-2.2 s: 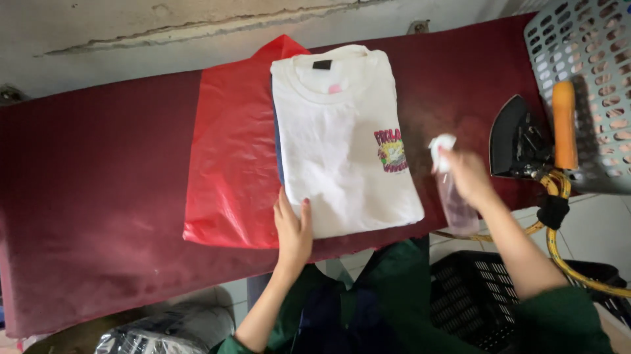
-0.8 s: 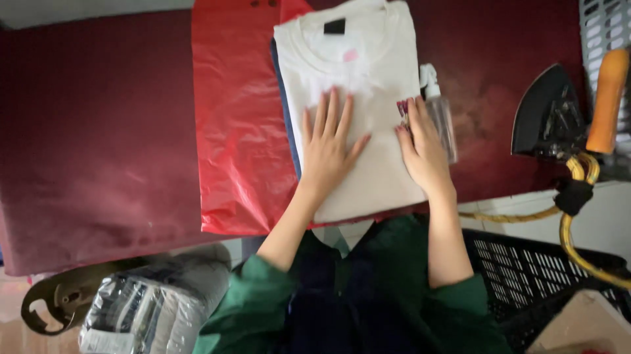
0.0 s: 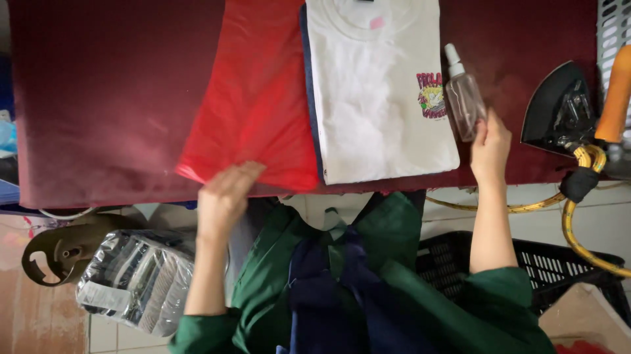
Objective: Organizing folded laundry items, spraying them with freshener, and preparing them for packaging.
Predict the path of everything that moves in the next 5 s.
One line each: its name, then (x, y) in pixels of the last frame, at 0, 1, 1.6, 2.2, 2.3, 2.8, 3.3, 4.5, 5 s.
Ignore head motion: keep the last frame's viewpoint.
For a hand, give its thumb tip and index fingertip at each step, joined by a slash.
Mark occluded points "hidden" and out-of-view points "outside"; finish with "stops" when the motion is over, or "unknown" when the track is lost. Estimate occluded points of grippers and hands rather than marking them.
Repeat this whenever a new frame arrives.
red plastic bag: (256, 98) (185, 56) outside (330, 11) (329, 17) (349, 21) (361, 33) (357, 43) (356, 37)
stack of folded shirts: (380, 87) (380, 87) (380, 87) (380, 87) (380, 87) (359, 101) (362, 111) (361, 143) (360, 131)
left hand: (240, 183)/(258, 164) (59, 64)/(58, 33) outside (308, 73)/(305, 44) (309, 75)/(304, 49) (307, 64)/(308, 43) (295, 51)/(299, 64) (303, 82)/(303, 86) (291, 84)/(292, 70)
right hand: (477, 122)/(484, 105) outside outside (421, 50)/(430, 40) (417, 57)/(421, 49) (425, 57)/(415, 59) (419, 55)/(411, 61) (419, 72)/(412, 68) (426, 72)/(427, 59)

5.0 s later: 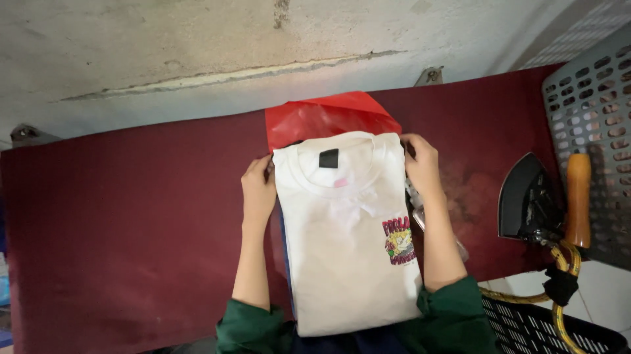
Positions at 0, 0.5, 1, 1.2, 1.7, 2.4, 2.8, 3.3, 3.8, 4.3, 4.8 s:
red plastic bag: (330, 118) (332, 112) (326, 113) (324, 113) (322, 113) (301, 115) (317, 117) (330, 123) (324, 123) stops
left hand: (272, 168)/(272, 155) (276, 163)/(277, 157) (274, 155)/(272, 147) (270, 150)/(265, 139) (270, 148)/(271, 144) (283, 170)/(273, 155) (281, 170)/(277, 161) (389, 188)/(382, 155) (383, 184)/(376, 151) (377, 186)/(370, 151) (382, 187)/(376, 153)
right hand: (401, 148)/(400, 136) (328, 156)/(326, 129) (290, 186)/(290, 157) (291, 186)/(289, 157) (291, 185)/(288, 158) (322, 126)/(323, 104) (387, 126)/(389, 118) (398, 128)/(396, 122) (385, 141)/(376, 143) (384, 149)/(374, 147) (389, 150)/(378, 151)

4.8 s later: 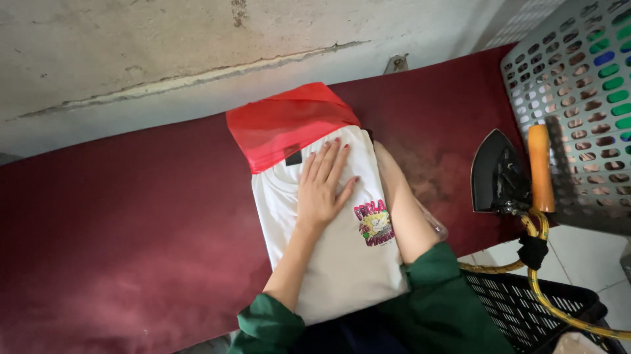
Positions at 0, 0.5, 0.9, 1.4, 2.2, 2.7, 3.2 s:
clear spray bottle: (430, 218) (430, 218) (430, 218) (403, 222) (417, 183) stops
red plastic bag: (290, 121) (296, 120) (303, 124) (302, 127) (296, 123) (305, 139) (289, 126)
stack of folded shirts: (325, 222) (328, 222) (328, 222) (328, 222) (320, 219) (331, 239) (321, 232)
left hand: (356, 180)/(345, 147) (357, 177)/(369, 148) (363, 183)/(368, 152) (270, 158)/(237, 150) (244, 178)/(246, 163) (257, 187)/(254, 187) (251, 191)/(252, 192)
right hand: (362, 141)/(351, 144) (375, 144)/(372, 126) (378, 138)/(378, 131) (386, 182)/(393, 154) (368, 141)/(366, 129) (379, 148)/(379, 145) (363, 159)/(363, 158)

